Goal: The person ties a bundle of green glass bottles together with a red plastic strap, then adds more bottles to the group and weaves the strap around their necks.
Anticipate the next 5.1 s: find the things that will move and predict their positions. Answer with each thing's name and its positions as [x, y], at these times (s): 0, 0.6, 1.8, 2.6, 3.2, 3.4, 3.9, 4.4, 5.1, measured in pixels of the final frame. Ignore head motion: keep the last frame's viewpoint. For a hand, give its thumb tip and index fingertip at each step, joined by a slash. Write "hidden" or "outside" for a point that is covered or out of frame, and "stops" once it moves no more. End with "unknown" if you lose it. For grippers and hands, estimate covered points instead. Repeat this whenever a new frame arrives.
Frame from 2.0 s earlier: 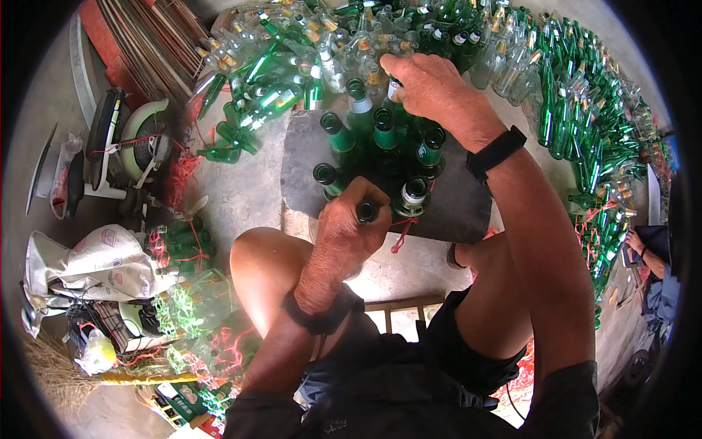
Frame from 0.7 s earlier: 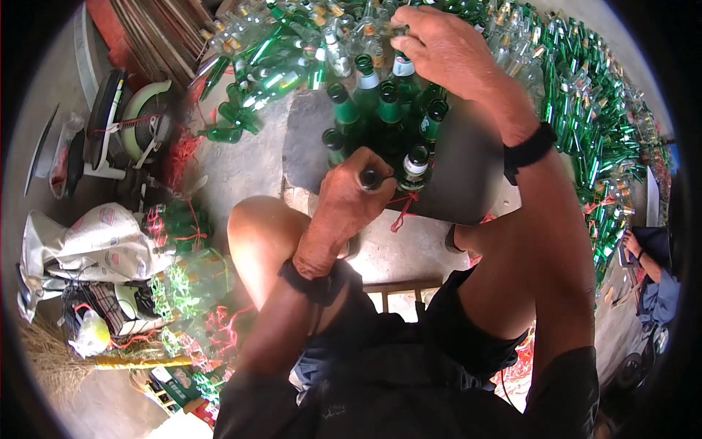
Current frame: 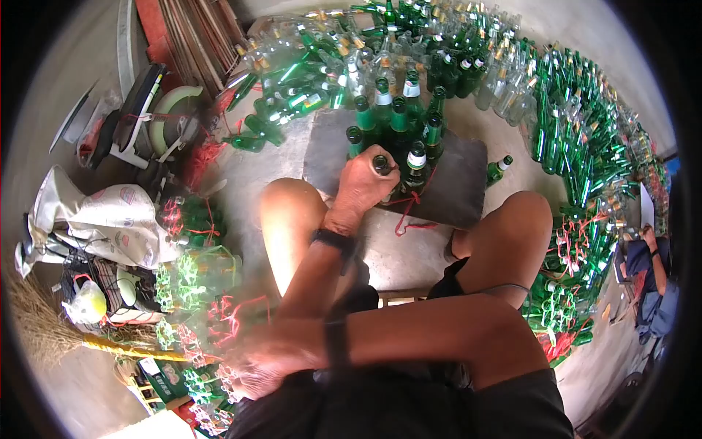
green bottle with green neck label: [398, 123] [398, 123] [396, 135] [392, 149] [388, 147] [390, 147] stops
left hand: [396, 171]/[388, 165] [394, 171]/[388, 165] [394, 178]/[385, 161] [398, 177]/[384, 158] [396, 171]/[377, 131] [399, 171]/[379, 125] [397, 166]/[382, 116] [400, 169]/[394, 115] [394, 167]/[388, 117]
right hand: [235, 385]/[244, 377] [268, 385]/[278, 364] [395, 117]/[399, 105] [387, 132]/[394, 123] [396, 135]/[398, 127] [397, 135]/[397, 119] [510, 95]/[515, 93] [504, 165]/[507, 151] [516, 167]/[523, 168]

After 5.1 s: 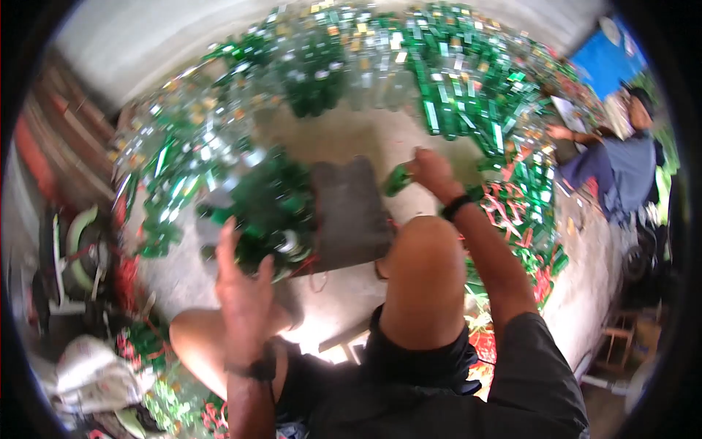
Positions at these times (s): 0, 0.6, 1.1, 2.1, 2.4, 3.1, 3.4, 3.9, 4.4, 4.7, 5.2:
green bottle with white and gold label: [398, 179] [333, 94] [192, 197] [226, 192] [249, 199] [263, 213] [264, 212] [263, 207] [257, 197] stops
left hand: [264, 262]/[230, 220] [267, 262]/[227, 222] [265, 262]/[227, 222] [265, 260]/[231, 222] [264, 259]/[230, 221] [266, 264]/[232, 227] [267, 263]/[233, 227] [266, 260]/[230, 223] [266, 263]/[227, 223] [271, 268]/[223, 227] [257, 292]/[207, 259]
right hand: [410, 164]/[418, 161] [439, 10]/[446, 15] [206, 113]/[229, 101] [214, 155]/[229, 139] [238, 182]/[244, 160] [241, 192]/[250, 177] [252, 193]/[253, 183] [246, 189]/[251, 175] [260, 178]/[269, 165] [316, 280]/[318, 269] [308, 281]/[318, 278]

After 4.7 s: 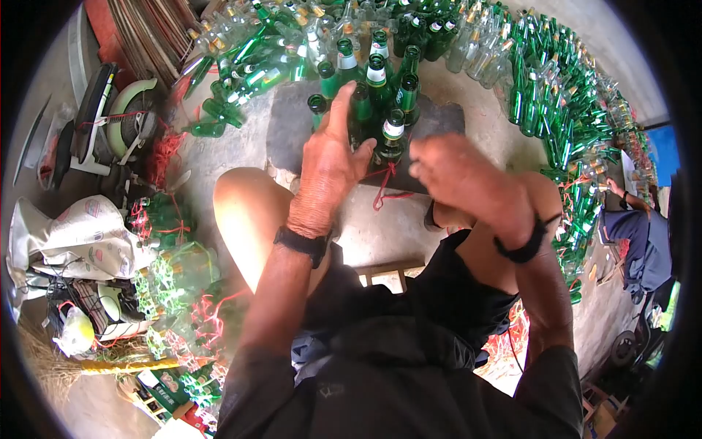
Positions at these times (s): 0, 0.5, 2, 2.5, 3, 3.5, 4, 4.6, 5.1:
red plastic strap: [385, 182] [387, 177] [399, 122] [390, 113] [408, 108] [411, 119] [405, 134] [403, 136] [426, 150]
left hand: [372, 145]/[349, 85] [359, 156]/[327, 100] [401, 138]/[384, 113] [397, 139]/[386, 120] [397, 140]/[386, 121] [395, 139]/[386, 121] [396, 136]/[383, 122] [395, 168]/[408, 146] [393, 156]/[397, 149]
right hand: [416, 171]/[422, 161] [374, 193]/[383, 194] [409, 120]/[424, 123] [391, 100]/[408, 102] [410, 109]/[421, 115] [414, 123]/[425, 129] [414, 159]/[415, 152] [421, 179]/[419, 171] [458, 155]/[473, 157]

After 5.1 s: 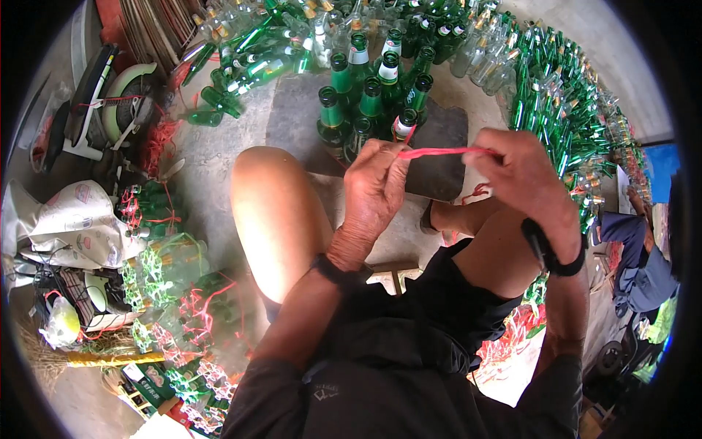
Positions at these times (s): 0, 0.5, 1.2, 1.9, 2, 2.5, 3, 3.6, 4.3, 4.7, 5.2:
red plastic strap: [439, 151] [468, 123] [441, 71] [318, 66] [323, 70] [331, 75] [329, 88] [353, 139] [359, 138] stops
left hand: [404, 155]/[408, 148] [387, 144]/[399, 144] [364, 146]/[380, 148] [322, 142]/[344, 146] [321, 141]/[342, 145] [322, 129]/[342, 135] [329, 117]/[348, 126] [331, 119]/[348, 124] [389, 166]/[376, 148] [411, 141]/[391, 115] [407, 134]/[396, 120]
right hand: [471, 159]/[485, 162] [558, 118]/[566, 130] [529, 18]/[525, 34] [356, 13]/[375, 13] [358, 18]/[376, 16] [394, 29]/[412, 34] [419, 48]/[422, 55] [440, 74]/[438, 72] [453, 98]/[455, 94] [445, 109]/[444, 106] [437, 117]/[441, 117]

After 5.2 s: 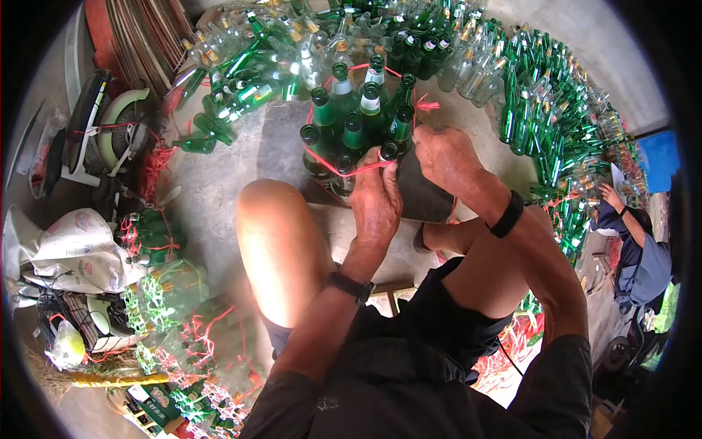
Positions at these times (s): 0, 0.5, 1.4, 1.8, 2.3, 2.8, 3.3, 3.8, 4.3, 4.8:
left hand: [390, 165]/[379, 151] [391, 165]/[380, 149] [391, 168]/[381, 148] [397, 180]/[390, 154] [393, 178]/[384, 159] [391, 167]/[383, 154] stops
right hand: [420, 144]/[425, 143] [416, 155]/[419, 150] [408, 198]/[401, 183] [400, 202]/[396, 192] [380, 159]/[382, 156] [377, 140]/[386, 138] [382, 130]/[394, 128] [410, 140]/[415, 143] [422, 164]/[421, 159] [434, 186]/[436, 181]

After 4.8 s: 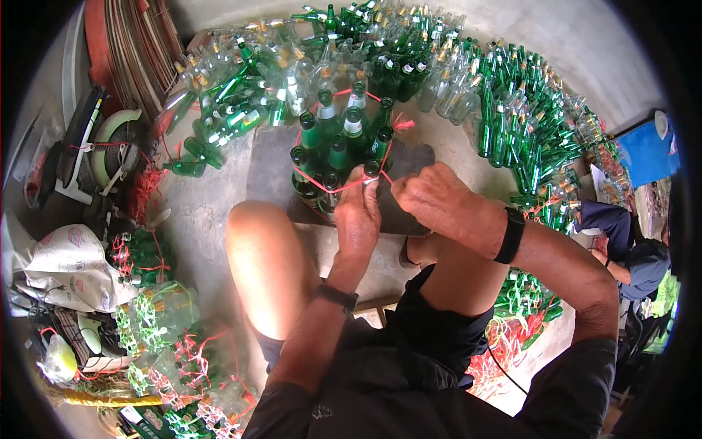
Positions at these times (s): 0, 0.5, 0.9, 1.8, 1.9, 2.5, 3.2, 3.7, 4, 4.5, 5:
left hand: [371, 181]/[362, 166] [373, 203]/[362, 189] [376, 193]/[387, 198] [352, 193]/[351, 197] [352, 193]/[349, 195] [347, 193]/[347, 201] [350, 189]/[363, 203] [351, 189]/[365, 198] [351, 187]/[369, 195] stops
right hand: [413, 198]/[415, 194] [403, 226]/[402, 221] [394, 247]/[390, 239] [366, 168]/[359, 166] [363, 175]/[359, 173] [355, 186]/[355, 180] [356, 172]/[347, 165] [353, 157]/[347, 148] [363, 142]/[354, 133] [371, 130]/[351, 121] [352, 142]/[332, 129]

